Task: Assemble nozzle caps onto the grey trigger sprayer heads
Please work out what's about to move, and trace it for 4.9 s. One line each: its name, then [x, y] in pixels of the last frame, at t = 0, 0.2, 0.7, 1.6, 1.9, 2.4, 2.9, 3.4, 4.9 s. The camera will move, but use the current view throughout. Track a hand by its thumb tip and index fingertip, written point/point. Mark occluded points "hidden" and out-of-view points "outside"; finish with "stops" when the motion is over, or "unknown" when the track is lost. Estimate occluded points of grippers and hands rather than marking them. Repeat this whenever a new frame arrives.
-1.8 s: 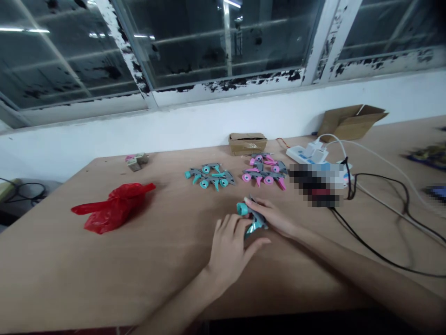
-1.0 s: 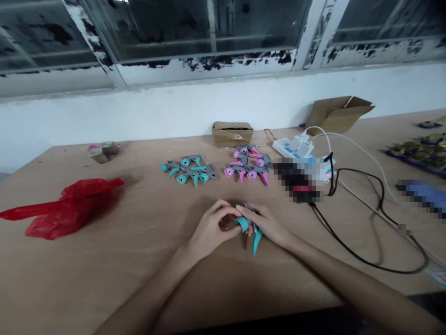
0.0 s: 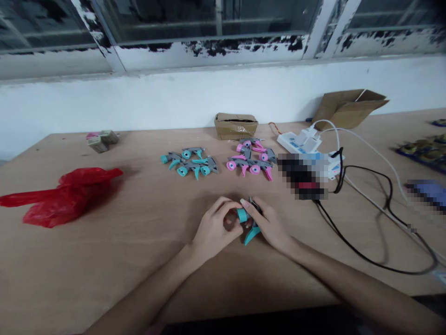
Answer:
grey and teal trigger sprayer head: [249, 220] [248, 221] [250, 226] [249, 225] [248, 226] [250, 229] [248, 222] [242, 214] [241, 217]
left hand: [237, 223]/[245, 211] [238, 219]/[243, 212] [240, 224]/[242, 217] [237, 231]/[243, 217] [244, 225]/[242, 220] [239, 227]/[246, 219] [233, 231]/[245, 215] [232, 216]/[228, 208] [234, 209]/[231, 212]
right hand: [245, 204]/[245, 214] [243, 206]/[244, 216] [245, 207]/[244, 218] [243, 207]/[244, 219] [243, 209]/[244, 220] [244, 209]/[245, 220] [244, 207]/[246, 218] [240, 219]/[232, 202] [239, 221]/[236, 205]

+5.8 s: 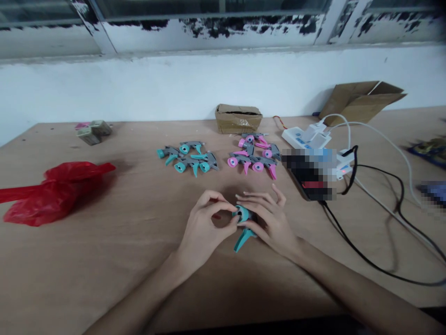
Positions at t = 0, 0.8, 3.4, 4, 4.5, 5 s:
grey and teal trigger sprayer head: [244, 220] [246, 218] [190, 208] [185, 198] [176, 172] [176, 172]
grey and teal trigger sprayer head: [168, 154] [168, 154] hidden [218, 214] [224, 222] [222, 220]
grey and teal trigger sprayer head: [188, 164] [188, 164] hidden [261, 229] [252, 246] [252, 246]
grey and teal trigger sprayer head: [191, 147] [191, 147] [221, 147] [247, 174] [269, 195] [278, 203]
bunch of grey and pink sprayer heads: [254, 154] [254, 154] [254, 154] [254, 154] [254, 154] [249, 163]
left hand: [236, 217]/[238, 213] [237, 217]/[240, 214] [202, 157]/[211, 157] [225, 209]/[228, 201] [213, 211]/[220, 208] [208, 187]/[207, 179]
right hand: [241, 223]/[237, 208] [241, 221]/[239, 205] [195, 184]/[195, 154] [250, 240]/[251, 198] [253, 206]/[247, 176] [235, 156]/[239, 138]

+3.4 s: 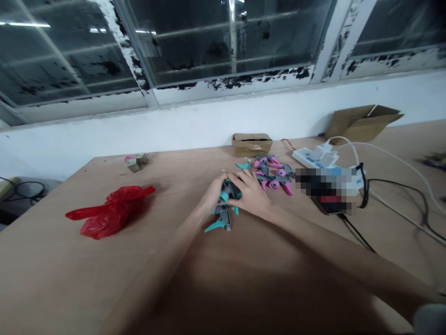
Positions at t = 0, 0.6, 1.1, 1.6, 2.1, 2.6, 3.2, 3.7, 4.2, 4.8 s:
grey and teal trigger sprayer head: [222, 220] [218, 210] [210, 188] stops
grey and teal trigger sprayer head: hidden [248, 225] [253, 233] [250, 231] [250, 231] [250, 231] [236, 234] [183, 242] [231, 245] [279, 224]
grey and teal trigger sprayer head: hidden [287, 238] [282, 254] [282, 254] [282, 254] [282, 254] [271, 266] [214, 227] [208, 206] [208, 206]
grey and teal trigger sprayer head: [245, 167] [269, 189] [291, 208] [301, 215] [301, 215] [301, 215] [285, 216] [233, 192] [230, 180] [230, 180]
bunch of grey and pink sprayer heads: [273, 173] [273, 173] [273, 173] [267, 179] [265, 188] [270, 181] stops
left hand: [229, 176]/[236, 176] [254, 219]/[255, 213] [243, 221]/[248, 219] [235, 202]/[232, 194] [225, 183]/[221, 177] [266, 190]/[259, 171] [242, 248]/[244, 228] [184, 251]/[183, 234] [237, 255]/[225, 235] [269, 219]/[272, 219]
right hand: [225, 198]/[224, 174] [278, 249]/[275, 210] [278, 216]/[269, 191] [255, 174]/[256, 159] [260, 189]/[260, 163] [260, 183]/[261, 163] [279, 294]/[258, 246] [216, 245]/[209, 217] [234, 218]/[224, 199] [280, 229]/[274, 219]

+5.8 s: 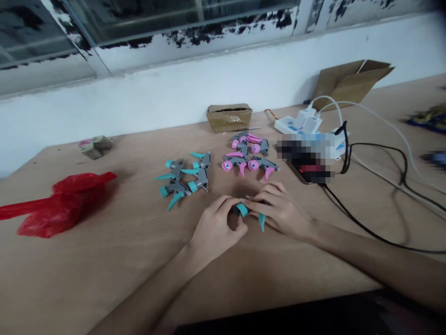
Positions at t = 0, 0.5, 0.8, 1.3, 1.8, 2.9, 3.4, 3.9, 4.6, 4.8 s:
grey and teal trigger sprayer head: [249, 212] [250, 207] [252, 198] [256, 201] [256, 205] [169, 166] [172, 163] stops
grey and teal trigger sprayer head: [174, 191] [174, 191] [174, 191] [174, 191] [174, 191] [174, 191] [178, 194] [174, 199] [264, 210] [264, 212]
small white round gasket: hidden hidden [232, 195] [245, 202] [244, 206] hidden hidden hidden hidden hidden
left hand: [235, 218]/[244, 204] [234, 210]/[237, 210] [229, 200]/[233, 201] [241, 205]/[242, 212] [238, 210]/[243, 205] [172, 166]/[163, 162] [174, 192]/[169, 181] [163, 198]/[166, 195] [252, 213]/[247, 213] [252, 215]/[251, 213]
right hand: [254, 210]/[244, 206] [256, 208]/[243, 201] [256, 204]/[249, 193] [255, 210]/[249, 197] [255, 213]/[249, 201] [253, 211]/[255, 178] [252, 212]/[253, 194] [252, 215]/[252, 198] [252, 219]/[249, 203] [254, 220]/[246, 202]

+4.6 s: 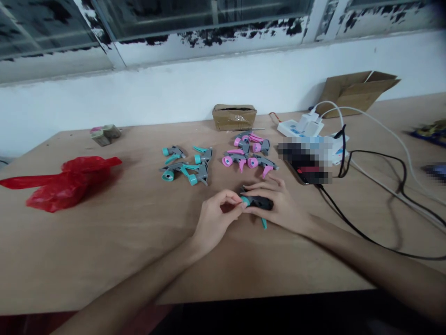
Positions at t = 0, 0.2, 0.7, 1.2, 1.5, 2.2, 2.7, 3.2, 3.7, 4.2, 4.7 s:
grey and teal trigger sprayer head: [258, 204] [258, 206] [254, 212] [254, 219] [253, 220] [255, 213] [257, 208] [260, 201] [255, 204] [254, 209] [254, 212]
small white round gasket: hidden hidden [246, 208] hidden hidden hidden hidden [229, 190] [240, 194] [245, 203] [246, 205]
left hand: [246, 205]/[241, 206] [246, 207]/[245, 206] [247, 212]/[243, 206] [245, 219]/[240, 209] [245, 222]/[240, 212] [244, 218]/[243, 207] [239, 210]/[242, 211] [225, 196]/[226, 198] [233, 196]/[237, 200] [239, 205]/[235, 206] [244, 209]/[244, 203]
right hand: [246, 212]/[244, 197] [248, 213]/[242, 196] [249, 217]/[244, 203] [246, 226]/[243, 210] [245, 228]/[241, 211] [249, 215]/[244, 205] [252, 207]/[249, 197] [251, 203]/[255, 191] [248, 211]/[246, 192] [245, 216]/[242, 198] [247, 216]/[244, 199]

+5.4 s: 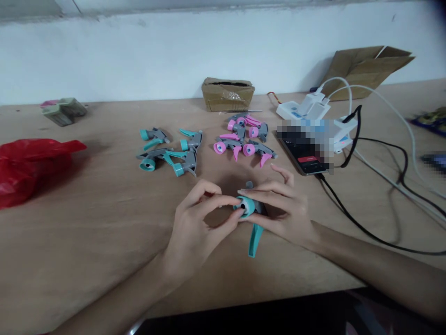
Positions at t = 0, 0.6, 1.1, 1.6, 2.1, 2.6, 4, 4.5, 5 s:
grey and teal trigger sprayer head: [251, 212] [252, 213] [251, 213] [250, 212] [252, 207] [250, 207] [240, 221] [239, 216] [129, 143]
small white round gasket: [243, 206] hidden hidden hidden [246, 202] [245, 201] hidden hidden [119, 140]
left hand: [238, 210]/[240, 204] [239, 213]/[244, 212] [239, 213]/[242, 208] [237, 212]/[243, 211] [240, 212]/[247, 202] [235, 209]/[244, 200] [229, 217]/[245, 208] [229, 214]/[240, 198] [136, 148]/[124, 135]
right hand: [243, 215]/[238, 196] [242, 222]/[240, 200] [242, 220]/[240, 201] [242, 223]/[238, 201] [244, 216]/[241, 194] [242, 216]/[239, 196] [236, 222]/[224, 207] [230, 209]/[221, 197] [237, 194]/[230, 191]

